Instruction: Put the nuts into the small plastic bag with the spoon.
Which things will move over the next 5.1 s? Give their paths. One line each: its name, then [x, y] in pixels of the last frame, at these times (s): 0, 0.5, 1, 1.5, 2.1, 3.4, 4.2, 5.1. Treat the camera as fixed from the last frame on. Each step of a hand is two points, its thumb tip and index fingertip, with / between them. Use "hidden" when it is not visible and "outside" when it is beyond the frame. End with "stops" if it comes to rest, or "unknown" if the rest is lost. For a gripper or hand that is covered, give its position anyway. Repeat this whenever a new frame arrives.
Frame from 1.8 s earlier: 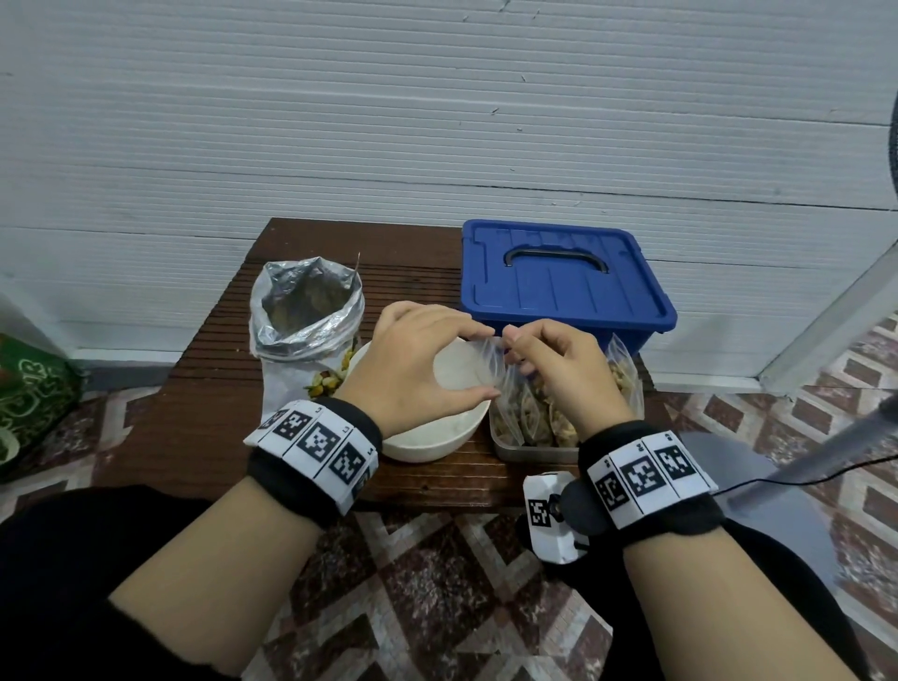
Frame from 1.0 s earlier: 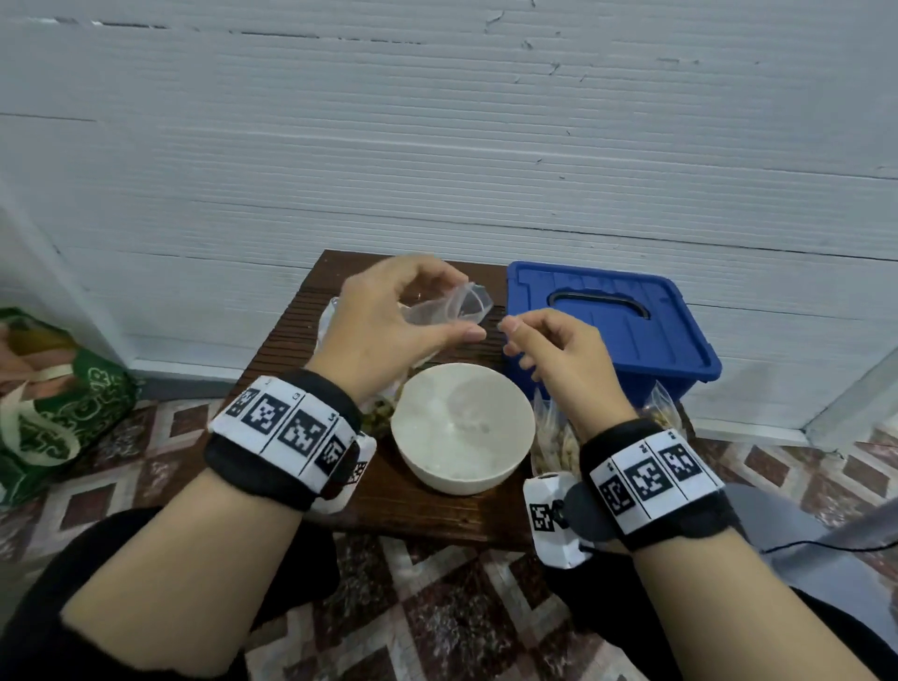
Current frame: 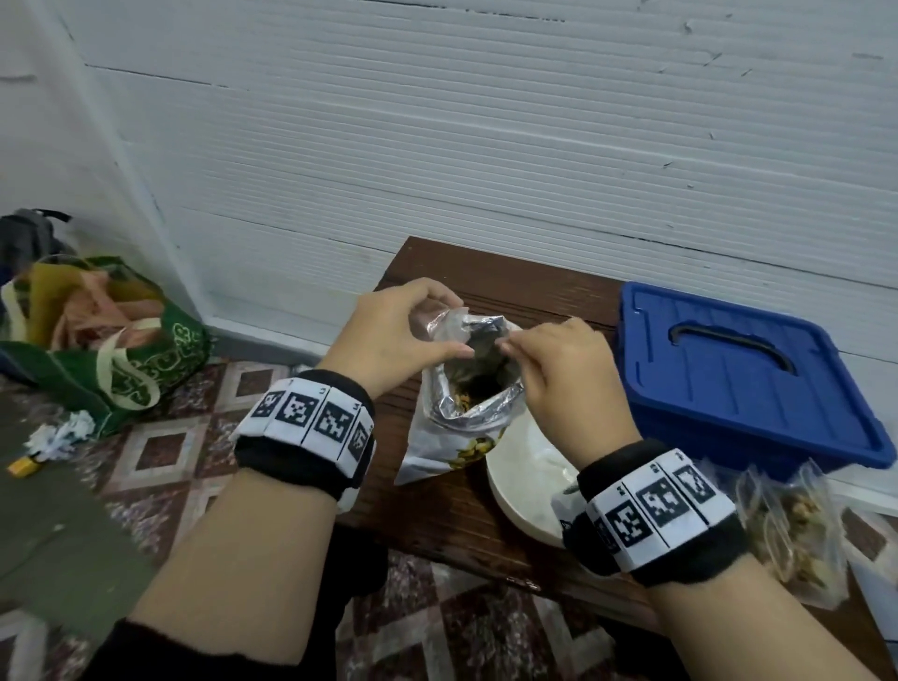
metal spoon: [501, 365] [506, 367] [521, 350] [552, 307] [514, 275] [506, 363] [506, 365] [549, 307]
small clear plastic bag: [445, 327] [444, 330] [431, 327] [438, 332] [451, 322] [428, 349] [428, 350] [447, 332]
left hand: [475, 357]/[463, 313] [479, 365]/[468, 313] [467, 347]/[451, 312] [473, 361]/[459, 315] [495, 342]/[478, 313] [473, 348]/[461, 326] [474, 351]/[461, 332] [481, 363]/[470, 328]
right hand: [509, 347]/[500, 355] [541, 325]/[522, 336] [602, 294]/[576, 308] [654, 246]/[621, 259] [585, 202]/[557, 218] [521, 327]/[503, 344] [539, 320]/[516, 337] [643, 238]/[608, 254]

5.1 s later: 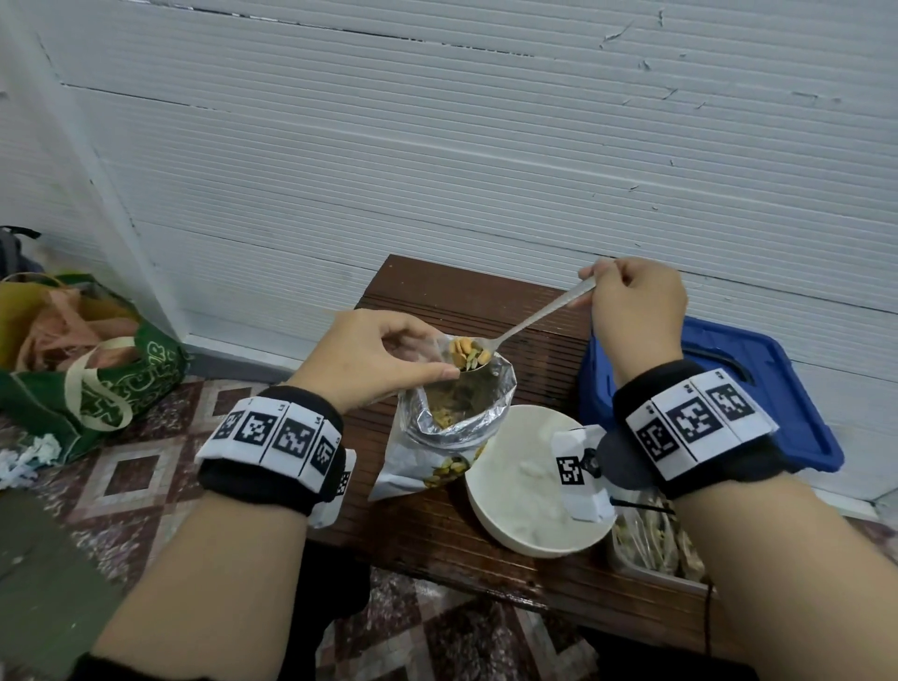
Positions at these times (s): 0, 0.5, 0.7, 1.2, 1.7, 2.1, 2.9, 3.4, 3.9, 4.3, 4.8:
metal spoon: [522, 324] [485, 294] [514, 278] [463, 372] [483, 381] [491, 381] [522, 327] [514, 330] [518, 316] [515, 305] [517, 260]
small clear plastic bag: [425, 350] [424, 336] [393, 346] [405, 368] [407, 373] [398, 370] [427, 352] [439, 361] [452, 351] [451, 345] [431, 309]
left hand: [458, 379]/[447, 346] [464, 355]/[447, 339] [430, 332]/[417, 325] [447, 357]/[440, 351] [450, 361]/[442, 353] [441, 356]/[432, 350] [462, 380]/[451, 344] [474, 388]/[459, 351] [493, 377]/[481, 331] [498, 381]/[483, 318] [460, 336]/[446, 299]
right hand: [606, 260]/[575, 274] [557, 231]/[529, 239] [613, 218]/[583, 225] [470, 367]/[460, 374] [499, 353]/[480, 367] [554, 326]/[529, 339] [606, 265]/[576, 279] [589, 267]/[558, 284] [603, 246]/[572, 259] [599, 236]/[567, 244] [615, 200]/[586, 201]

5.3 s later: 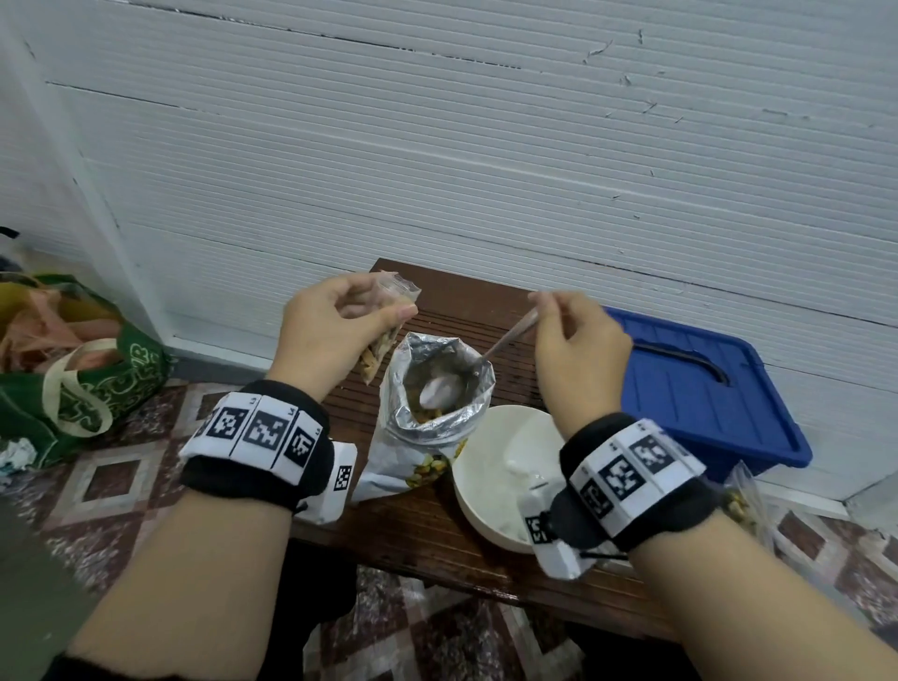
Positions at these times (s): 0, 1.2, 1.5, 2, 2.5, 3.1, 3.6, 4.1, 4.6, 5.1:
small clear plastic bag: [384, 317] [661, 407] [719, 461] [778, 495] [748, 529] [757, 521] [765, 515] stops
small clear plastic bag: hidden hidden hidden hidden hidden [543, 475] [544, 479] [550, 478] [605, 448] [603, 457]
left hand: [415, 313]/[385, 277] [675, 458]/[648, 357] [689, 491]/[688, 438] [720, 496]/[704, 448] [656, 486]/[654, 468] [556, 495]/[533, 448] [548, 486]/[537, 483] [551, 454]/[545, 458] [585, 443]/[582, 409] [576, 426]/[580, 438]
right hand: [542, 295]/[525, 303] [669, 372]/[666, 408] [729, 419]/[724, 453] [783, 463]/[792, 495] [741, 500]/[740, 518] [665, 466]/[669, 456] [608, 498]/[613, 484] [601, 507]/[608, 492] [609, 507]/[600, 491] [638, 487]/[643, 506]

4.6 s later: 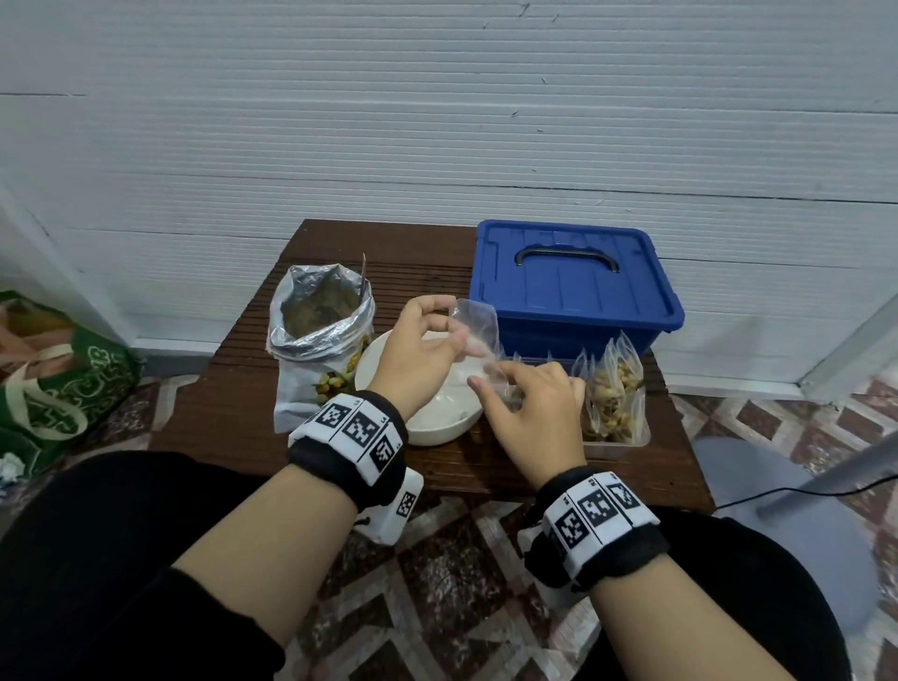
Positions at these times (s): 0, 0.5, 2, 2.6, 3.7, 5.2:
metal spoon: [363, 268] [363, 268] [363, 268] hidden [340, 285] [384, 282]
small clear plastic bag: [476, 334] [471, 340] [494, 361] [412, 273] [282, 274] [255, 278]
left hand: [460, 334]/[456, 304] [446, 319]/[450, 328] [513, 390]/[508, 332] [442, 304]/[434, 247] [309, 298]/[308, 256] [284, 302]/[283, 266]
right hand: [473, 381]/[483, 376] [508, 363]/[508, 377] [521, 359]/[509, 360] [496, 336]/[486, 328] [339, 260]/[336, 265] [444, 226]/[429, 243]

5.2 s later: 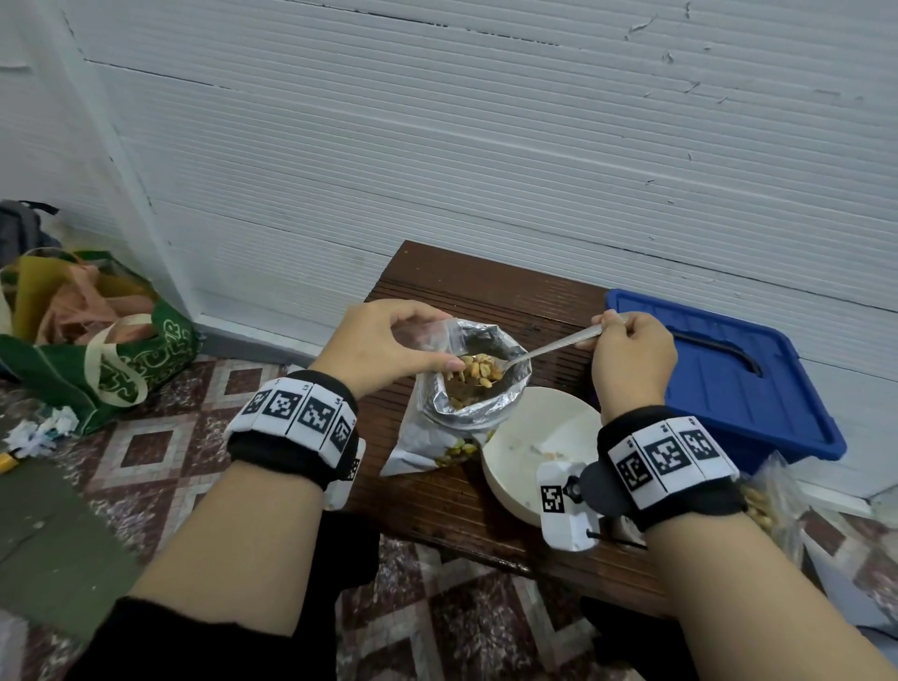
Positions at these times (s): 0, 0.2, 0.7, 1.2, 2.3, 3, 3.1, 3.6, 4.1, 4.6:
metal spoon: [533, 352] [548, 338] [526, 312] [547, 291] [519, 359] [542, 314] [535, 313] [523, 285] [518, 339] [504, 368]
small clear plastic bag: [432, 337] [436, 337] [464, 341] [434, 321] [439, 337] [445, 338] [448, 338] [454, 325] [442, 335] [446, 340]
left hand: [465, 371]/[453, 325] [462, 370]/[452, 322] [496, 378]/[484, 332] [459, 339]/[444, 322] [464, 366]/[455, 332] [477, 372]/[464, 333] [484, 373]/[469, 332] [488, 348]/[467, 320] [465, 361]/[457, 327] [470, 369]/[463, 332]
right hand: [619, 315]/[592, 324] [644, 297]/[616, 306] [592, 266]/[567, 273] [639, 250]/[621, 252] [582, 314]/[565, 327] [626, 262]/[602, 272] [615, 262]/[593, 275] [588, 238]/[570, 243] [558, 285]/[545, 292] [514, 343]/[504, 354]

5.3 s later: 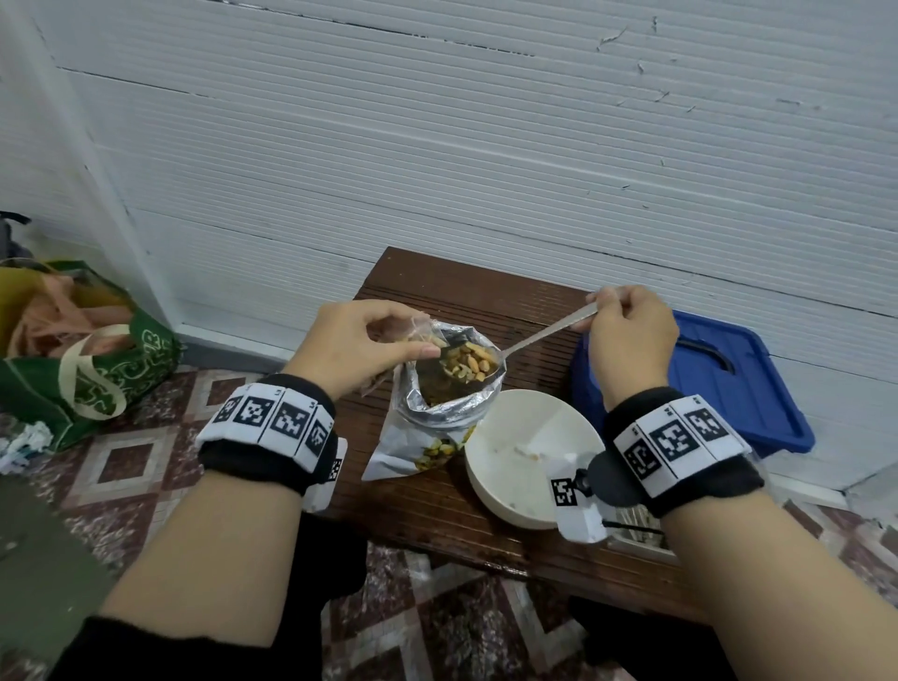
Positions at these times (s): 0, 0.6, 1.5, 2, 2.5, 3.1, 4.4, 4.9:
metal spoon: [526, 341] [517, 315] [546, 280] [491, 347] stops
small clear plastic bag: [411, 345] [426, 344] [413, 307] [438, 302] [582, 326] [726, 469] [693, 472] [693, 472]
left hand: [439, 357]/[430, 325] [462, 376]/[452, 328] [436, 308]/[421, 304] [458, 311]/[448, 276] [605, 345]/[598, 302] [715, 502]/[720, 446] [591, 452]/[577, 418] [552, 499]/[538, 452]
right hand: [610, 290]/[588, 298] [597, 260]/[576, 270] [637, 229]/[618, 233] [488, 333]/[491, 341] [615, 305]/[608, 340] [752, 423]/[744, 469] [729, 435]/[721, 446] [611, 482]/[597, 468]

